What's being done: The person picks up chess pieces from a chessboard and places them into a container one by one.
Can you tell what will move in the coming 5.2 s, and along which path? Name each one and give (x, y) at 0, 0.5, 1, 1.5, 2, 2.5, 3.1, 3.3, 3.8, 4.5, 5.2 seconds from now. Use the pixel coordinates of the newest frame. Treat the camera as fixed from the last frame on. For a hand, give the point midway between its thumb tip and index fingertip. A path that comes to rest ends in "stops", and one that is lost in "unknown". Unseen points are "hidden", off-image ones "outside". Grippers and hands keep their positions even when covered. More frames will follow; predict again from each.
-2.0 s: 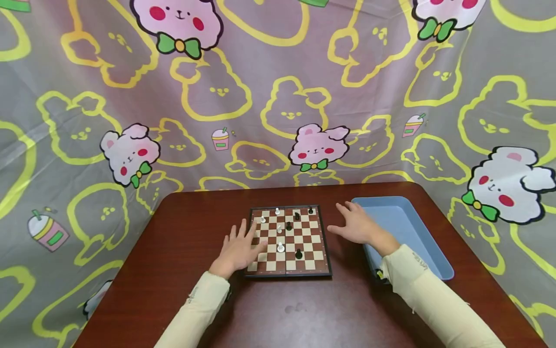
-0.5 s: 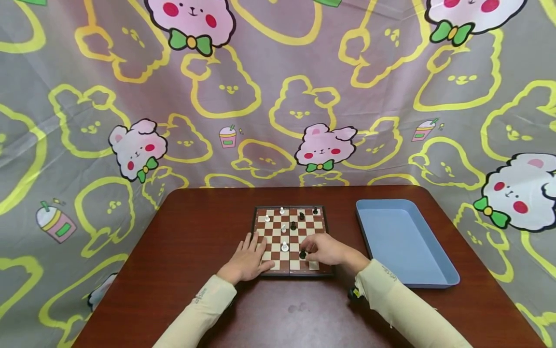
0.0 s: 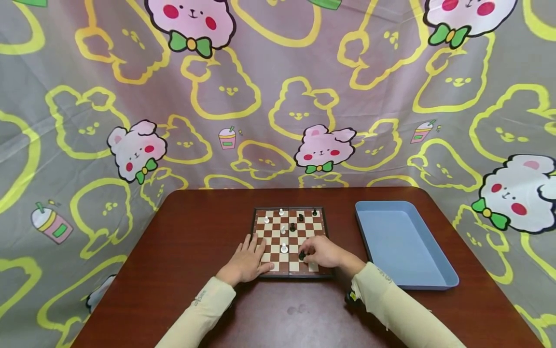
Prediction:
black chess piece: (302, 255) (302, 255) (303, 256) (306, 248) (319, 235) (338, 223) (353, 215) (356, 213) (364, 212) (369, 218) (366, 220)
right hand: (301, 258) (300, 257) (300, 257) (304, 249) (317, 237) (336, 225) (351, 216) (355, 213) (363, 213) (369, 220) (372, 213)

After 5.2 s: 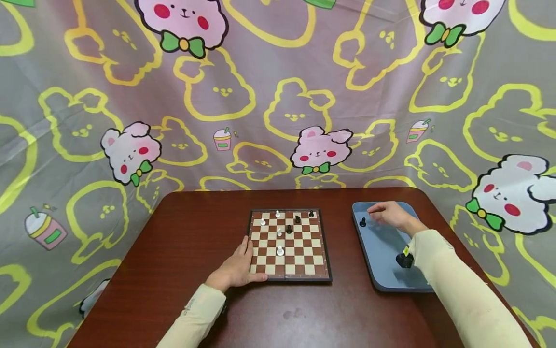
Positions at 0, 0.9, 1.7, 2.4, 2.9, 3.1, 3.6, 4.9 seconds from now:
small black chess pawn: (311, 214) (311, 214) (311, 214) (311, 213) (310, 213) (311, 213) (319, 209) (351, 213)
right hand: (369, 214) (332, 211) (316, 212) (310, 213) (310, 215) (310, 215) (318, 210) (350, 215)

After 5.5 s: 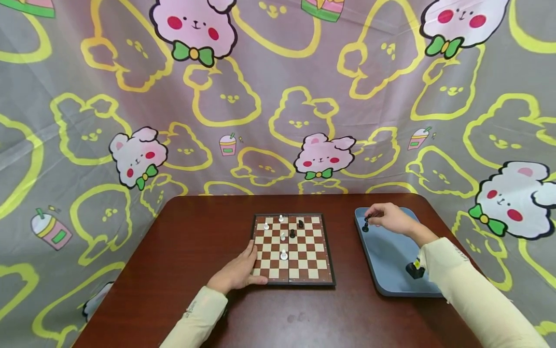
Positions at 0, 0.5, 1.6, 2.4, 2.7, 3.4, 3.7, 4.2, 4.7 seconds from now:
small black chess pawn: (367, 219) (378, 222) (383, 229) (371, 231) stops
right hand: (367, 220) (378, 222) (384, 230) (380, 229) (382, 226) (363, 220) (352, 219) (332, 219) (319, 222)

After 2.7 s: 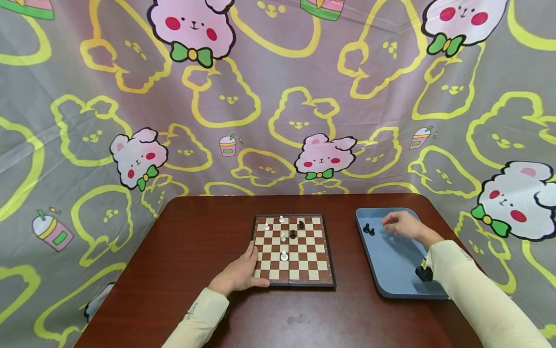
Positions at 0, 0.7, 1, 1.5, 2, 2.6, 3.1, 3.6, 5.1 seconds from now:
right hand: (383, 227) (364, 220) (353, 220) (332, 220) (319, 222) (310, 223) (306, 222) (303, 223) (300, 228)

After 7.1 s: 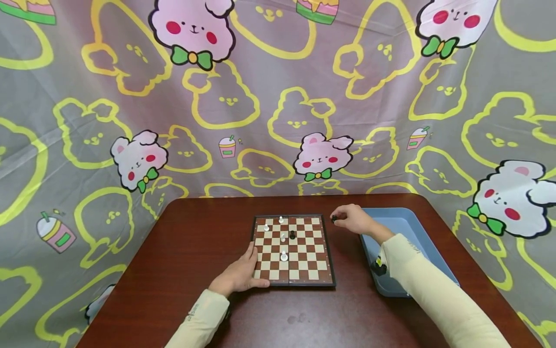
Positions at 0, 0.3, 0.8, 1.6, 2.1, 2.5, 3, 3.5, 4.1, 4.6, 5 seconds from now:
black chess knight: (334, 218) (346, 218) (362, 217) (378, 222) (381, 227) (380, 230) (374, 234) stops
right hand: (332, 221) (343, 220) (360, 219) (376, 227) (381, 232) (381, 232) (382, 229) (370, 223) (353, 223) (336, 225) (320, 228)

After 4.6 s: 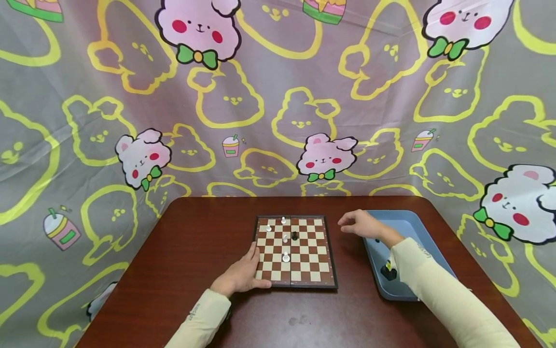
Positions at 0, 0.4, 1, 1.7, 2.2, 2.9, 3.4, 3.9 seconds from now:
black chess piece: (295, 236) (295, 236) (295, 236) (295, 236) (295, 235) (298, 234) (308, 232) (325, 225)
right hand: (340, 227) (323, 230) (308, 232) (297, 234) (293, 236) (296, 236) (305, 233) (323, 228)

